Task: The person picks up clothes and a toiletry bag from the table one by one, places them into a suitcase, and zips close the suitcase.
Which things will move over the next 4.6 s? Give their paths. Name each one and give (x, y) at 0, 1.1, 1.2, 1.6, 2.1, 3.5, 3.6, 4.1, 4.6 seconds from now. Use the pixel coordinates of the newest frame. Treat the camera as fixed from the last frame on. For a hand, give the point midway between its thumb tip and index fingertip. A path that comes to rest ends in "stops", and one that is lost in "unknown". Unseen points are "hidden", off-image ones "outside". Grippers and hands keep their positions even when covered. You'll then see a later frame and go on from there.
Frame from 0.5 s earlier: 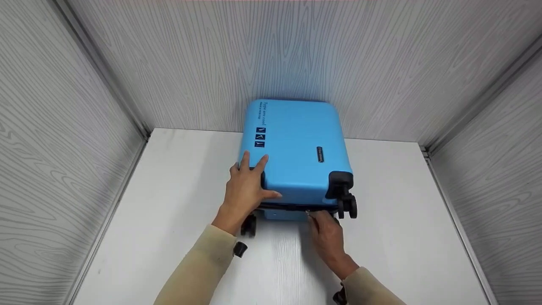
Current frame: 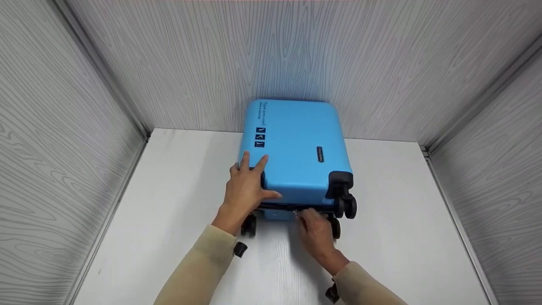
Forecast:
small metal suitcase zipper pull: (296, 213) (278, 212) (277, 212) (273, 211) stops
right hand: (294, 213) (275, 212) (274, 212) (271, 212) (268, 211) (319, 167) (320, 168) stops

